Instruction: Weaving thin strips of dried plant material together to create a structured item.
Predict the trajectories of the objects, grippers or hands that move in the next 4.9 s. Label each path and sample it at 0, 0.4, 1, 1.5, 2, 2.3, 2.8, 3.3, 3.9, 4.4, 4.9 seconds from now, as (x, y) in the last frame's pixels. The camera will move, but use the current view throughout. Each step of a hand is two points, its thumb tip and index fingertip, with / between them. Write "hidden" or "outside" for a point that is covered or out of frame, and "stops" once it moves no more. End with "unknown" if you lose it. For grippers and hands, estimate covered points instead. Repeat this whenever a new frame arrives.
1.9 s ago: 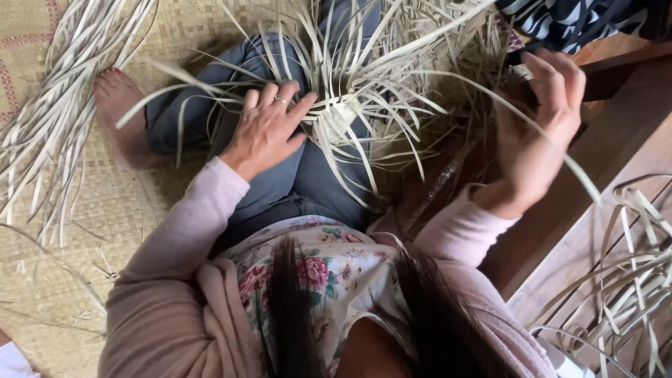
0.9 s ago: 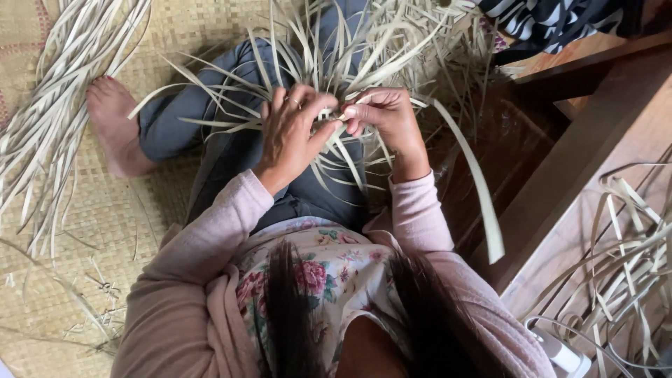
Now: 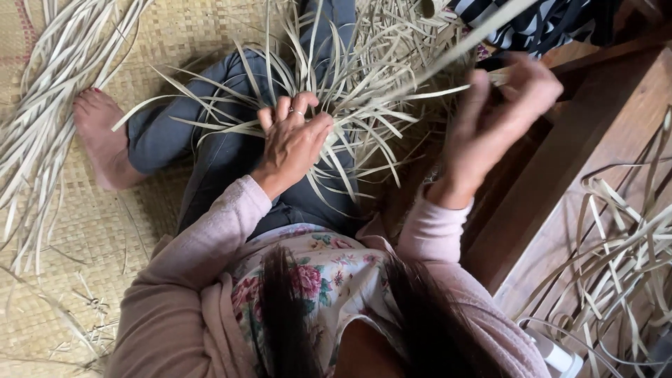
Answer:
partly woven palm-strip basket: (323, 128) (321, 124) (322, 133) (318, 133) (321, 130) (314, 128) (312, 145) (302, 152) (308, 146) stops
left hand: (328, 123)/(323, 128) (323, 123)/(322, 116) (324, 128)/(326, 128) (314, 148)/(333, 140) (318, 115)/(322, 116) (310, 115)/(313, 119) (307, 141)/(302, 127) (301, 147)/(293, 148) (298, 142)/(293, 130) (287, 144)/(294, 143) (298, 142)/(291, 144)
right hand: (476, 63)/(508, 51) (335, 113)/(336, 110) (411, 50)/(406, 56) (543, 27)/(551, 15) (338, 127)/(337, 129) (450, 170)/(443, 169) (331, 163)/(326, 152) (310, 140)/(309, 139) (307, 123)/(310, 91) (302, 127)/(305, 100) (315, 117)/(318, 85)

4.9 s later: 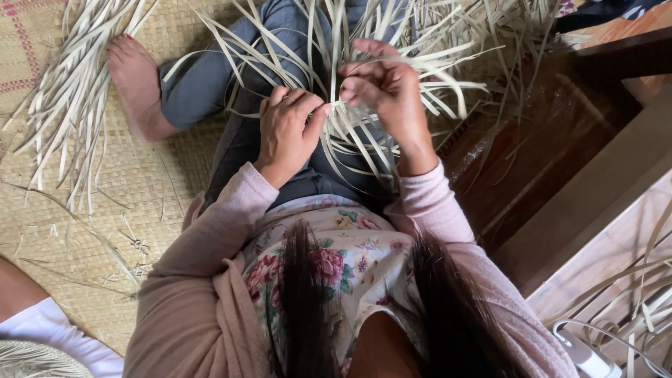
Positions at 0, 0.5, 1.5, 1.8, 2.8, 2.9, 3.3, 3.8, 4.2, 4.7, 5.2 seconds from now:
left hand: (328, 109)/(320, 111) (331, 115)/(326, 118) (337, 108)/(337, 113) (330, 110)/(331, 113) (334, 104)/(331, 109) (334, 103)/(332, 108) (336, 107)/(334, 112) (345, 119)/(339, 116) (340, 108)/(336, 111) (339, 109)/(332, 116) (339, 107)/(337, 113)
right hand: (348, 81)/(355, 43) (367, 116)/(372, 110) (343, 93)/(342, 98) (340, 92)/(346, 95) (362, 122)/(355, 112) (348, 124)/(349, 114) (349, 134)/(350, 129) (354, 98)/(352, 103) (351, 104)/(344, 99) (348, 117)/(346, 111) (383, 80)/(386, 94)

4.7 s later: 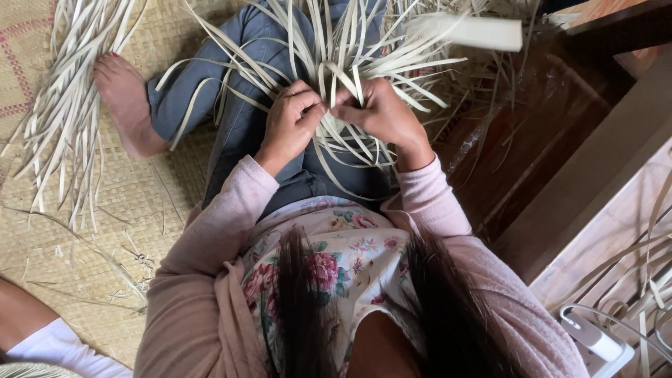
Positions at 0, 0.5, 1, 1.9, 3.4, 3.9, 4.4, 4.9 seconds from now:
left hand: (327, 108)/(321, 116) (327, 107)/(325, 113) (331, 109)/(328, 112) (336, 104)/(331, 106) (337, 110)/(327, 116) (340, 115)/(342, 108) (340, 116)/(340, 115) (341, 109)/(341, 113)
right hand: (336, 116)/(333, 110) (366, 77)/(371, 90) (346, 106)/(343, 113) (347, 91)/(338, 77) (348, 128)/(361, 130) (350, 102)/(342, 99) (376, 54)/(371, 38) (354, 108)/(355, 103)

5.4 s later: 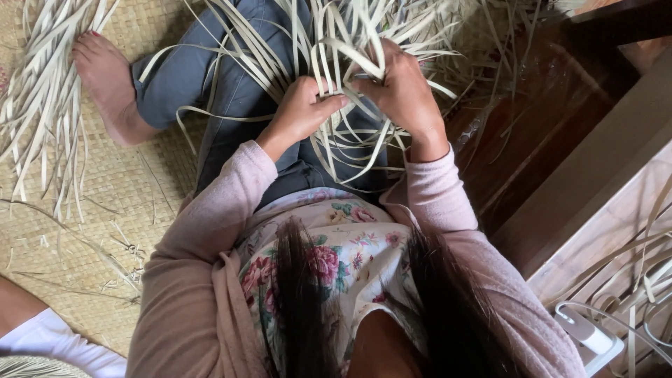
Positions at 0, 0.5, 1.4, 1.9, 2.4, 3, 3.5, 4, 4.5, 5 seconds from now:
left hand: (345, 102)/(346, 98) (346, 100)/(344, 101) (341, 99)/(339, 95) (334, 59)/(303, 54) (338, 63)/(335, 23) (334, 50)/(331, 50) (266, 90)/(268, 77) (315, 68)/outside (101, 13)/outside (333, 89)/(330, 81)
right hand: (355, 87)/(360, 74) (345, 77)/(347, 81) (400, 140)/(398, 120) (349, 120)/(351, 84) (356, 120)/(339, 79) (359, 120)/(338, 73) (359, 116)/(347, 89) (347, 82)/(348, 103) (340, 87)/(345, 91) (346, 90)/(349, 94)

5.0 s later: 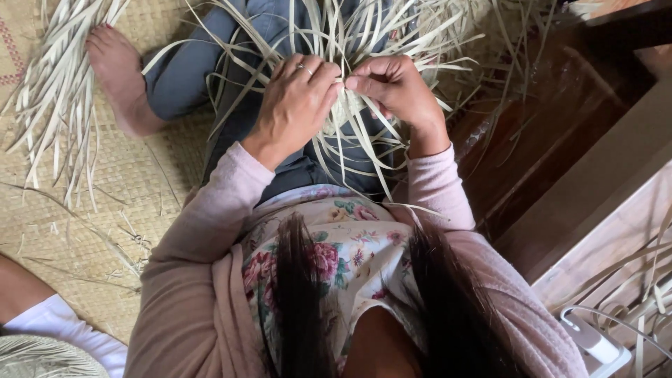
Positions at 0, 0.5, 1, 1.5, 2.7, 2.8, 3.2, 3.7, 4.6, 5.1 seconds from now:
partly woven palm-strip basket: (342, 103) (335, 107) (336, 113) (339, 112) (339, 117) (338, 117) (343, 106) (339, 99) stops
left hand: (336, 82)/(333, 74) (321, 101)/(313, 96) (305, 113)/(320, 103) (307, 103)/(308, 106) (310, 116)/(324, 101) (310, 114)/(324, 103) (322, 97)/(328, 96) (323, 94)/(316, 97) (322, 95)/(319, 96) (324, 94)/(316, 89)
right hand: (349, 84)/(352, 88) (351, 101)/(350, 95) (370, 106)/(355, 101) (382, 103)/(362, 104) (372, 128)/(363, 119) (368, 124)/(361, 119) (374, 108)/(363, 99) (368, 103)/(354, 73) (384, 36)/outside (366, 68)/(357, 64)

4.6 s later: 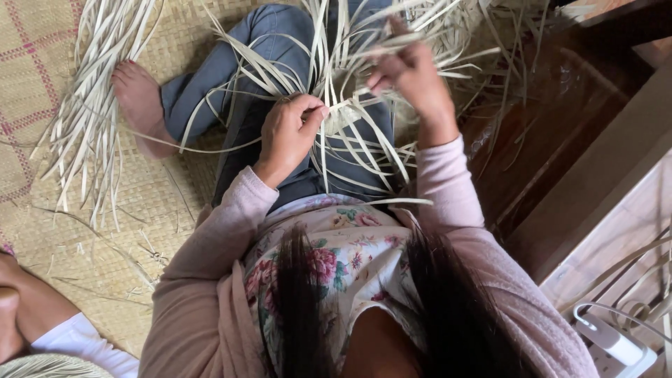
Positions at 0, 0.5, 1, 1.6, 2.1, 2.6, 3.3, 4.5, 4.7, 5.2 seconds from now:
partly woven palm-strip basket: (340, 113) (338, 114) (337, 117) (330, 119) (325, 124) (332, 121) (337, 125) (332, 125) (330, 126) (336, 123)
left hand: (324, 111)/(321, 112) (325, 110)/(318, 106) (321, 112)/(324, 106) (321, 117)/(324, 117) (317, 113)/(317, 116) (320, 114)/(323, 118) (329, 123)/(324, 129) (330, 113)/(321, 121) (329, 111)/(323, 120) (334, 120)/(326, 124)
right hand: (380, 56)/(390, 13) (362, 85)/(354, 82) (352, 111)/(344, 112) (341, 103)/(332, 104) (330, 129)/(328, 131) (349, 122)/(343, 115) (339, 80)/(334, 81) (343, 129)/(333, 117) (338, 124)/(328, 120) (332, 93)/(343, 97)

